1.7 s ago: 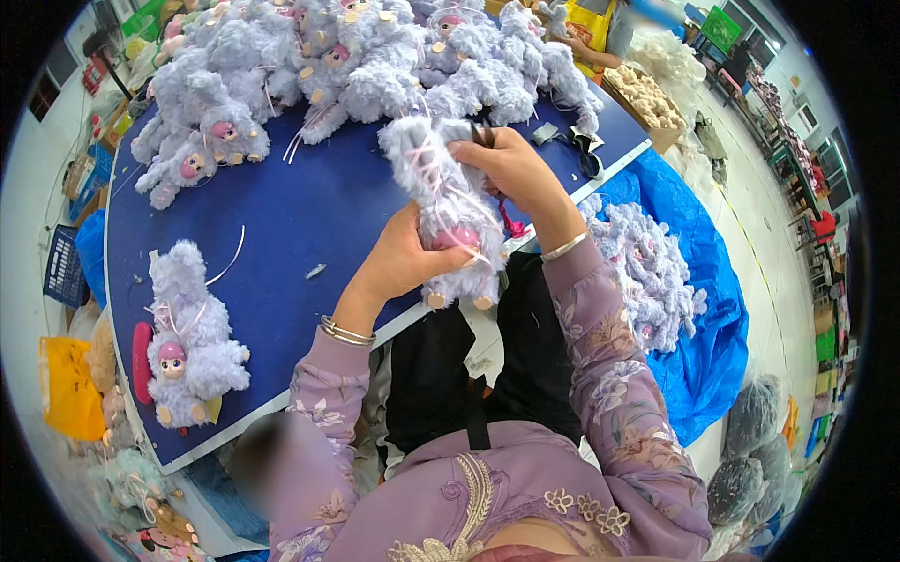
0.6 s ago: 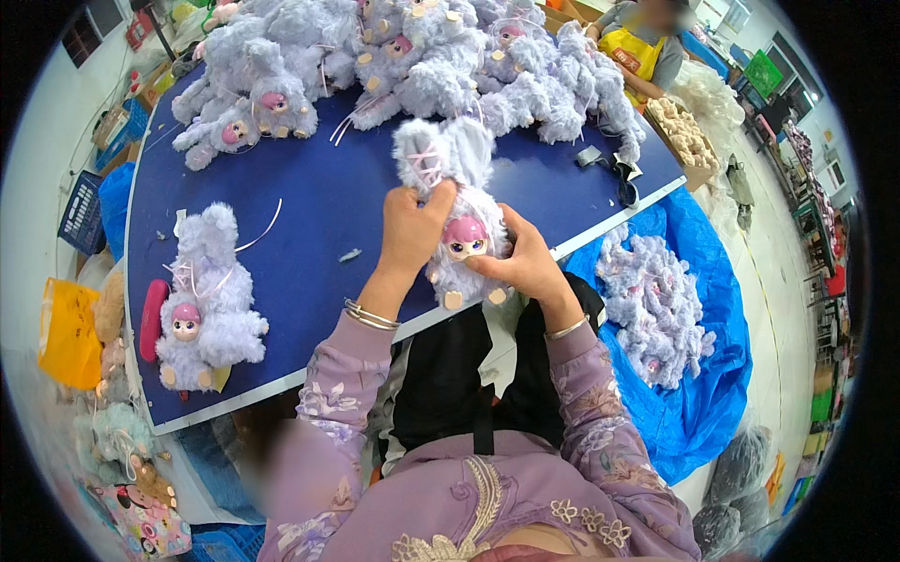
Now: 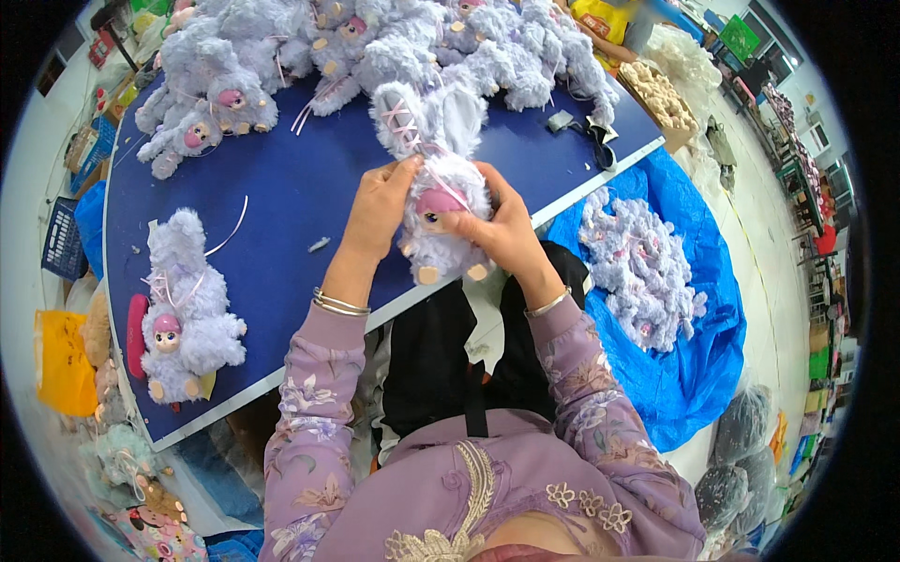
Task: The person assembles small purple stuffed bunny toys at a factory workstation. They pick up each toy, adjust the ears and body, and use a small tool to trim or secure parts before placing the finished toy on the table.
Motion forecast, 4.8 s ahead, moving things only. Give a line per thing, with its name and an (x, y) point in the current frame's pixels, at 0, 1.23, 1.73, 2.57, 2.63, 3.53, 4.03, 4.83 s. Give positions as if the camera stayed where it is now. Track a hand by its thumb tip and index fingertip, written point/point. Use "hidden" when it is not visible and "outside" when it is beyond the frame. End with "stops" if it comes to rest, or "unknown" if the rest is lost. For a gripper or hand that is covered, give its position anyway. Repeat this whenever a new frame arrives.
purple plush bunny doll: (440, 194) (395, 148) (376, 145) (379, 143) (379, 143) (401, 143) (807, 177) hidden
purple plush bunny doll: (481, 69) (481, 69) (481, 69) (481, 69) (481, 69) (481, 69) (481, 69) (443, 143)
black thread snips with pink cord: hidden (495, 164) hidden hidden hidden hidden hidden (524, 109)
left hand: (415, 154)/(438, 171) (389, 157)/(415, 146) (369, 152)/(395, 137) (374, 153)/(403, 139) (376, 152)/(404, 139) (412, 165)/(424, 155) (414, 153)/(425, 145) (468, 190)/(422, 139)
right hand: (448, 214)/(456, 167) (477, 156)/(464, 149) (455, 197)/(466, 211) (436, 172)/(457, 188) (436, 170)/(456, 186) (443, 183)/(452, 171) (627, 110)/(593, 105) (506, 94)/(487, 98)

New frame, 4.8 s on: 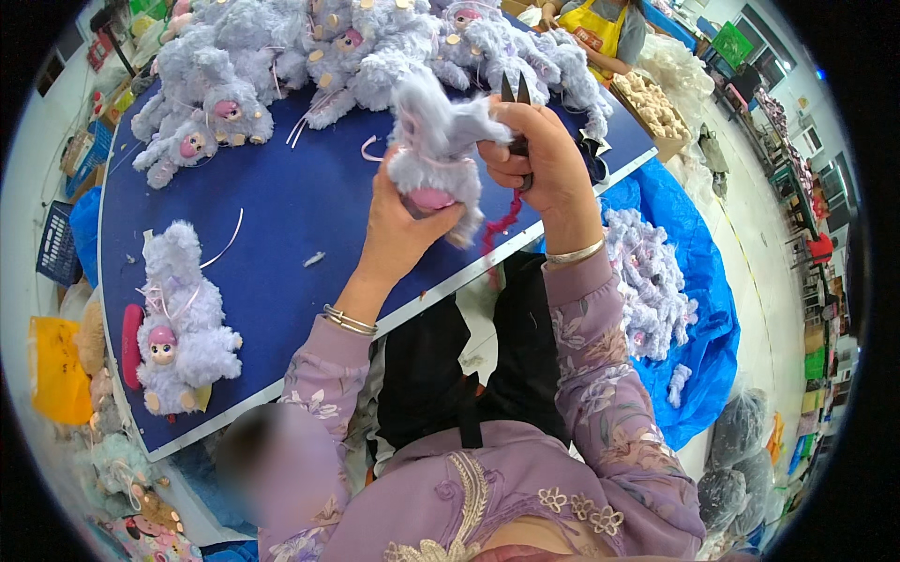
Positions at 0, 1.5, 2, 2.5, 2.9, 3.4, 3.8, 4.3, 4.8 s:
purple plush bunny doll: (437, 162) (435, 164) (427, 160) (434, 161) (428, 174) (458, 221) (434, 189) (472, 225) (478, 224)
black thread snips with pink cord: (517, 126) (499, 204) (518, 199) (505, 215) (490, 173) (468, 117) (482, 143) (499, 177) (529, 180)
left hand: (461, 206)/(415, 155) (426, 199)/(433, 178) (433, 193)/(436, 181) (458, 213)/(446, 173) (449, 196)/(431, 158) (481, 252)/(475, 213) (469, 210)/(455, 176) (479, 256)/(473, 220) (476, 248)/(473, 211)
right hand: (499, 112)/(481, 115) (468, 204)/(462, 202) (482, 202)/(492, 177) (475, 217)/(487, 202) (478, 223)/(488, 216) (428, 125)/(434, 135) (481, 220)/(480, 198) (463, 187)/(461, 192) (493, 167)/(485, 172)

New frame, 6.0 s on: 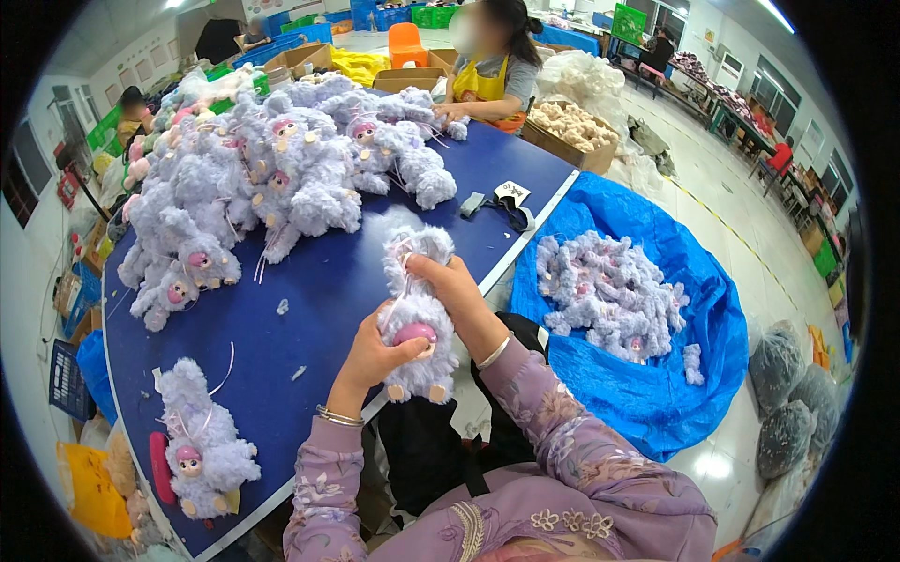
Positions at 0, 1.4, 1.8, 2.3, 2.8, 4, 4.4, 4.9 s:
purple plush bunny doll: (416, 318) (402, 267) (394, 275) (399, 267) (391, 273) (647, 172) hidden hidden
black thread snips with pink cord: hidden (445, 286) (440, 290) (442, 287) (438, 289) hidden (445, 267) (452, 268)
left hand: (424, 340)/(419, 311) (391, 309)/(396, 293) (390, 308)/(394, 296) (385, 308)/(392, 292) (387, 312)/(393, 294) (388, 305)/(401, 284) (392, 309)/(406, 309) (385, 298)/(391, 325)
right hand: (409, 259)/(403, 261) (419, 301)/(411, 284) (411, 304)/(404, 290) (412, 303)/(410, 295) (407, 303)/(403, 290) (547, 197)/(532, 191) (431, 269)/(431, 271) (436, 272)/(435, 276)

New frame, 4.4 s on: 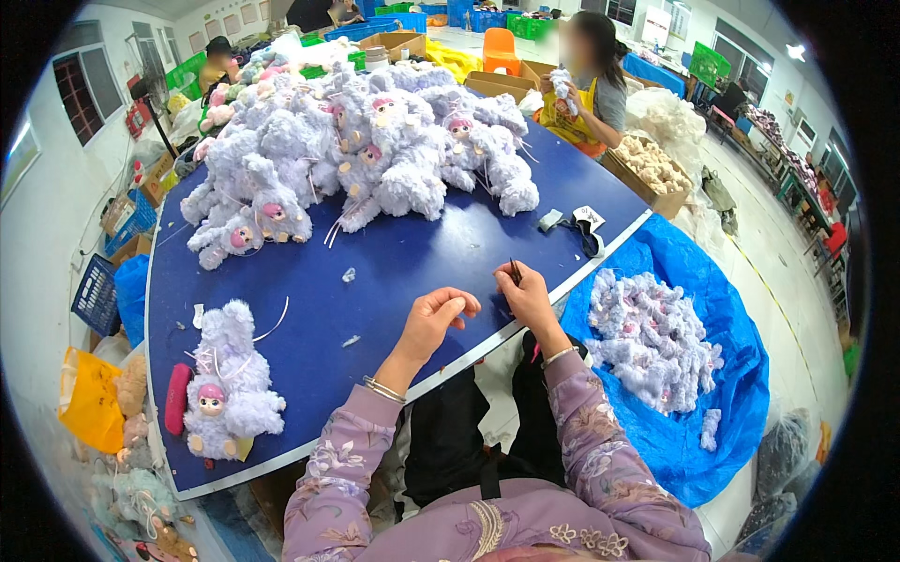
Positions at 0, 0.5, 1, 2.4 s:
left hand: (460, 301)/(473, 305) (456, 289)/(455, 316) (461, 293)/(458, 317) unknown

